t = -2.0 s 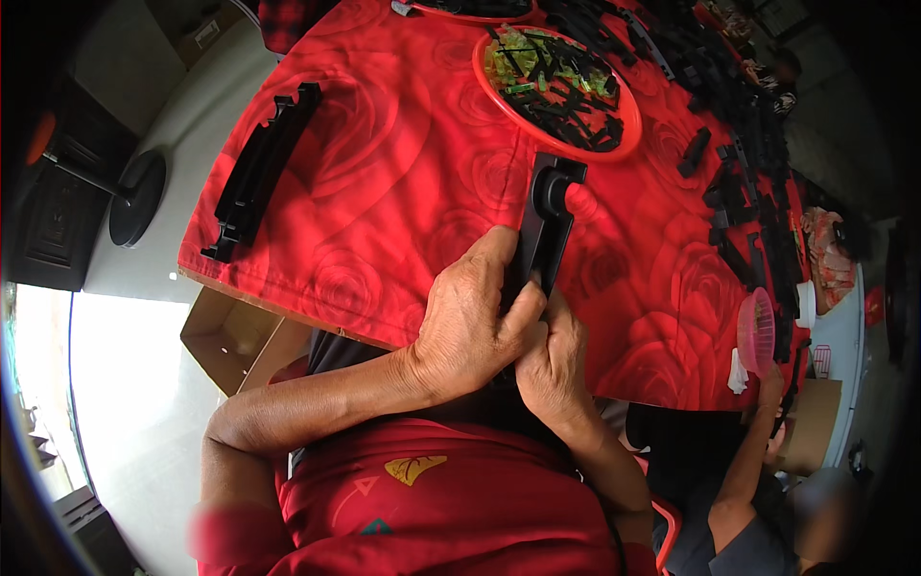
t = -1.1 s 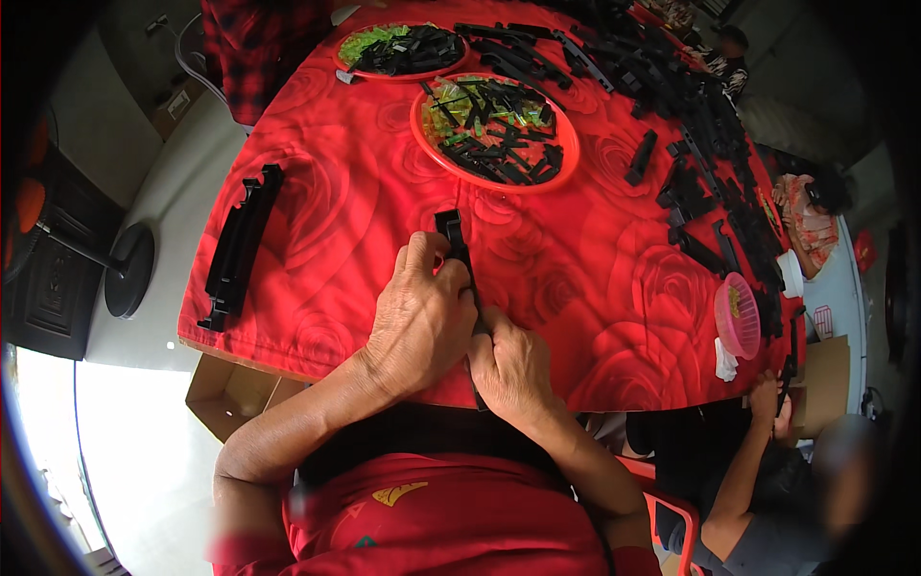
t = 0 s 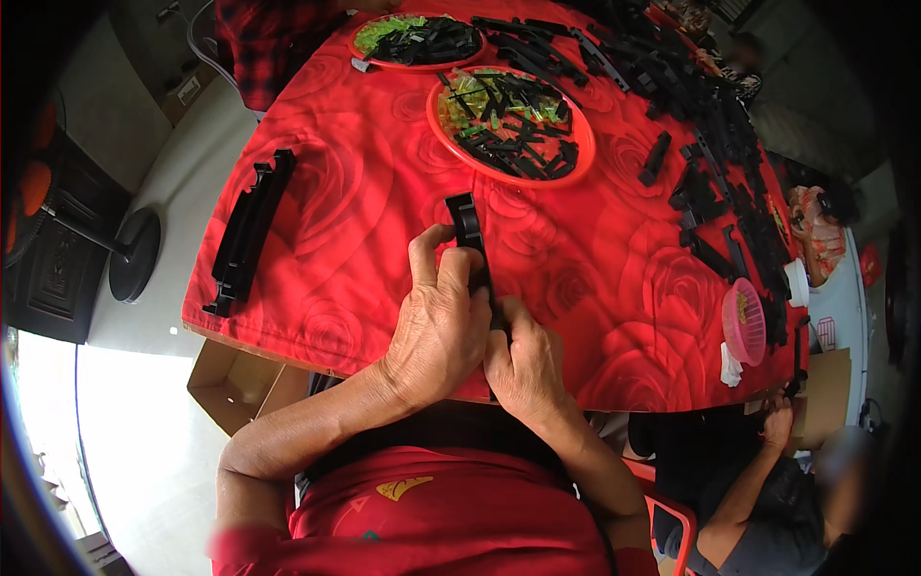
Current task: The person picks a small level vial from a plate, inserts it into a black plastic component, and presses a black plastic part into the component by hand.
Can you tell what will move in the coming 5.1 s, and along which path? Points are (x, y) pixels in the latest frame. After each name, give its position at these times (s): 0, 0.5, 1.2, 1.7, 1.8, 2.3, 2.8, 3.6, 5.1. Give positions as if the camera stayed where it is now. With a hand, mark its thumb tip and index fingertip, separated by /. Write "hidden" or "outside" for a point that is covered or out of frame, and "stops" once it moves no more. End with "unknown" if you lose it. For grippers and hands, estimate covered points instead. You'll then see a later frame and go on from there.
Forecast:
long black plastic component: (484, 292) (496, 293) (514, 312) (513, 314) (507, 310) (490, 339) (510, 356) (523, 381) (523, 409)
left hand: (474, 293)/(468, 256) (493, 302)/(492, 286) (506, 335)/(501, 324) (505, 331)/(501, 317) (507, 323)/(501, 316) (501, 304)/(524, 331) (513, 362)/(511, 390) (524, 388)/(509, 379) (525, 426)/(534, 396)
right hand: (489, 325)/(495, 323) (490, 339)/(492, 310) (487, 348)/(504, 312) (485, 349)/(504, 319) (488, 344)/(500, 314) (567, 293)/(547, 267) (580, 286)/(565, 274) (604, 322)/(598, 289) (590, 411)/(626, 353)

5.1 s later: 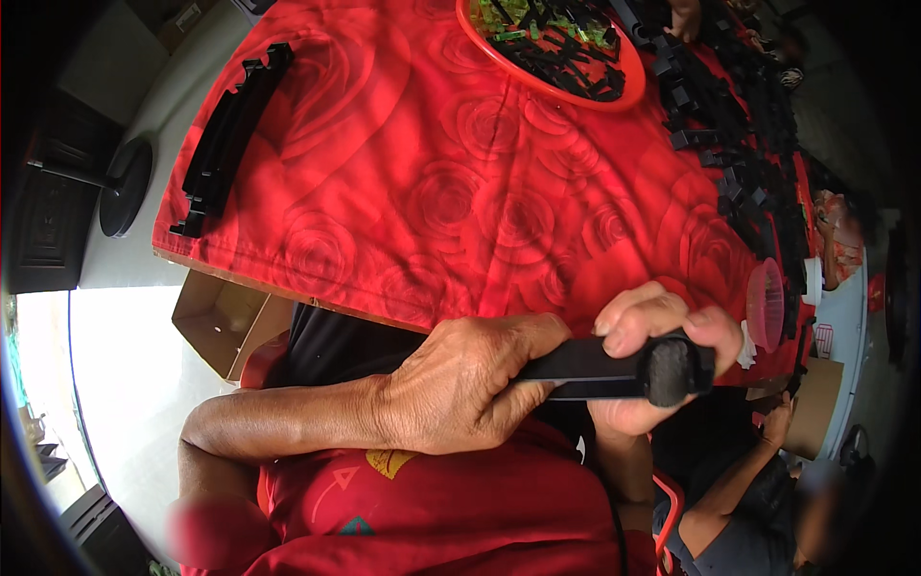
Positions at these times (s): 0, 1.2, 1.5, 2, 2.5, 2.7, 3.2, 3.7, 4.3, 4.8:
long black plastic component: (554, 369) (527, 320) (525, 324) (523, 340) (505, 326) (504, 325) (508, 288) (516, 288) (519, 291) (517, 275)
left hand: (549, 387)/(565, 351) (511, 345)/(524, 317) (500, 354)/(514, 330) (491, 366)/(500, 341) (490, 340)/(495, 293) (475, 352)/(493, 329) (497, 312)/(504, 284) (501, 321)/(510, 281) (501, 320)/(521, 280) (505, 318)/(510, 250)
right hand: (645, 385)/(693, 316) (586, 339)/(574, 306) (575, 341)/(571, 325) (564, 357)/(564, 334) (588, 359)/(565, 334) (594, 352)/(562, 316) (579, 301)/(566, 272) (543, 309)/(569, 266) (537, 315)/(573, 266) (534, 306)/(550, 239)

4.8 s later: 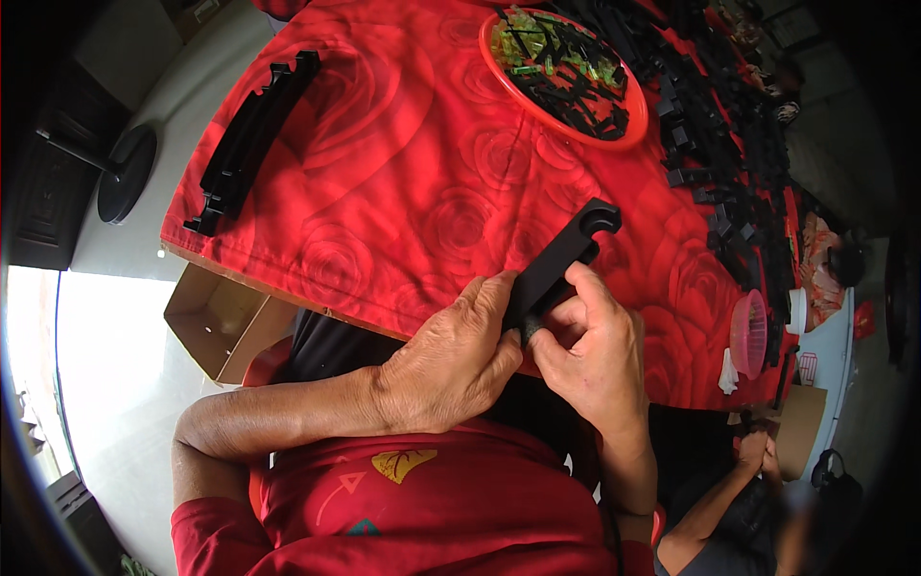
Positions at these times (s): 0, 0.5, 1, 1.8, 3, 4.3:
long black plastic component: (521, 300) (521, 298) (527, 304) (526, 299) (458, 244) (279, 143)
left hand: (508, 338)/(516, 275) (517, 339)/(502, 273) (529, 338)/(516, 273) (529, 320)/(503, 303) (481, 255)/(447, 244) (241, 119)/(225, 96)
right hand: (535, 328)/(554, 267) (531, 318)/(535, 273) (522, 320)/(550, 284) (496, 328)/(547, 295) (512, 338)/(573, 248) (747, 253)/(755, 240)

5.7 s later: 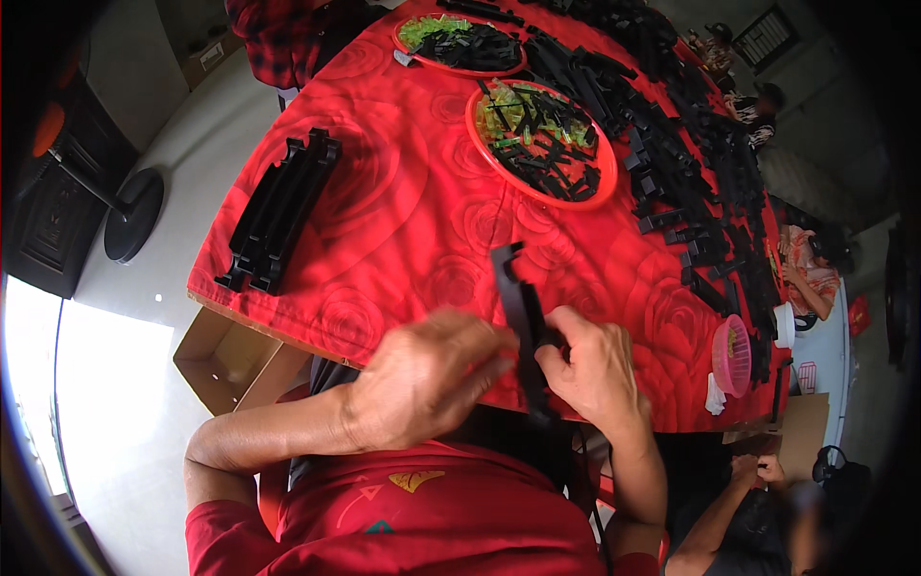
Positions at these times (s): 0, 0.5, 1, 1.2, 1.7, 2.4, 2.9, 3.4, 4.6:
long black plastic component: (527, 338) (490, 347) (490, 355) (486, 352) (489, 354) (481, 363) (484, 373) (485, 369) (479, 373)
small green level vial: hidden hidden hidden hidden hidden (552, 282) (521, 377) (513, 377) (514, 387)
left hand: (498, 385)/(505, 352) (475, 351)/(477, 324) (480, 361)/(481, 334) (479, 361)/(476, 333) (478, 365)/(479, 337) (467, 368)/(476, 337) (459, 394)/(483, 351) (465, 399)/(489, 361) (460, 400)/(491, 373)
right hand: (548, 339)/(557, 338) (577, 205)/(571, 194) (555, 136)/(554, 105) (544, 159)/(546, 126) (573, 135)/(561, 111) (576, 291)/(551, 265) (548, 391)/(532, 371) (544, 392)/(531, 372) (536, 395)/(534, 380)

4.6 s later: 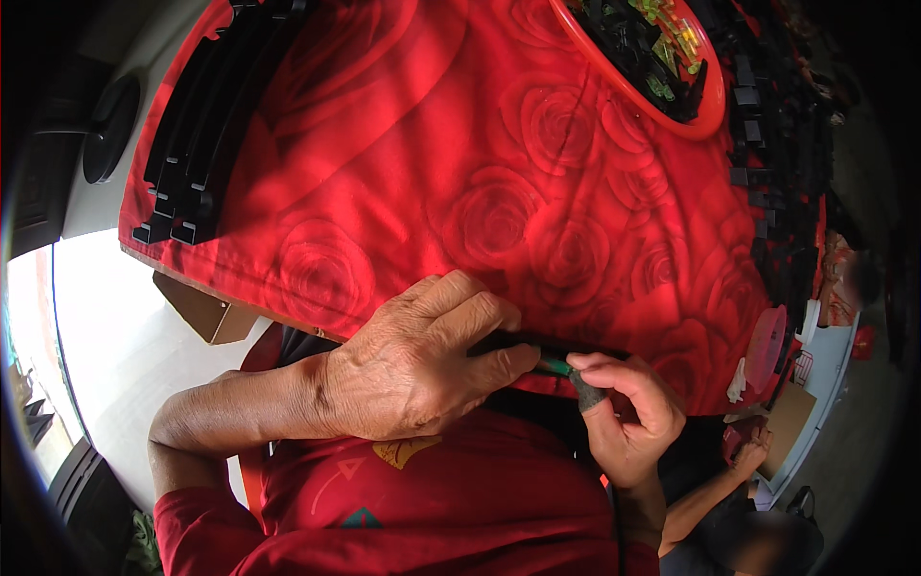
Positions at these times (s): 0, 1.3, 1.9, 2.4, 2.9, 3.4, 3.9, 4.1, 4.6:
long black plastic component: (511, 346) (518, 347) (520, 351) (523, 352) (522, 357) (520, 350) (529, 352) stops
left hand: (479, 377)/(530, 353) (470, 376)/(512, 356) (466, 397)/(520, 360) (463, 398)/(521, 366) (468, 395)/(516, 370) (478, 391)/(523, 363) (503, 391)/(534, 363) (515, 393)/(533, 373) (488, 366)/(517, 342)
right hand: (579, 379)/(583, 368) (581, 390)/(591, 366) (584, 385)/(591, 367) (575, 383)/(587, 346) (579, 400)/(575, 367) (579, 394)/(605, 354) (569, 399)/(606, 367) (566, 402)/(604, 381) (566, 402)/(604, 382)

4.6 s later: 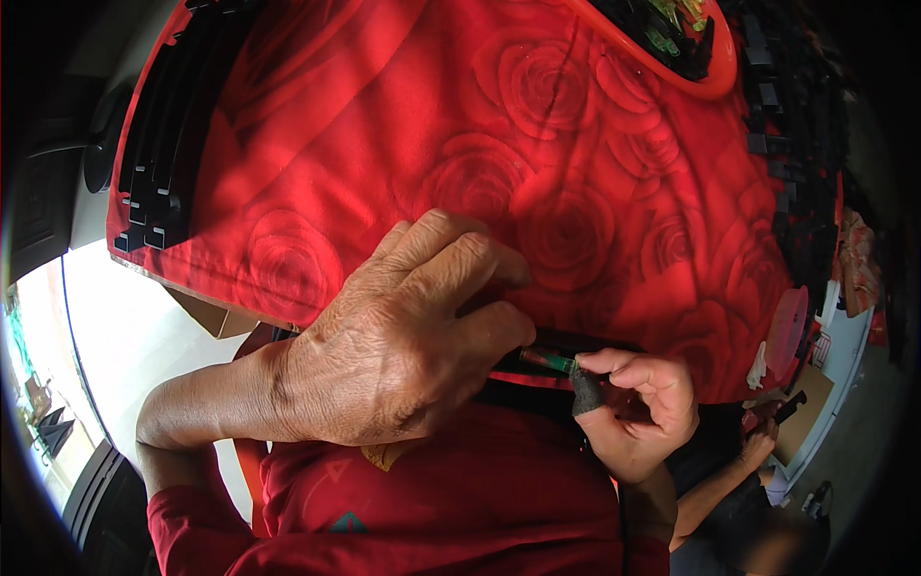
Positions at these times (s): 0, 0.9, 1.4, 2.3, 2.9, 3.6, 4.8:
left hand: (476, 359)/(506, 333) (459, 396)/(499, 364) (462, 381)/(496, 361) (464, 393)/(501, 367) (467, 389)/(499, 364) (469, 385)/(493, 368) (499, 380)/(526, 356)
right hand: (568, 396)/(610, 375) (563, 389)/(523, 381) (573, 373)/(561, 368) (561, 376)/(548, 366) (559, 371)/(545, 361) (547, 371)/(532, 353) (591, 373)/(584, 357)

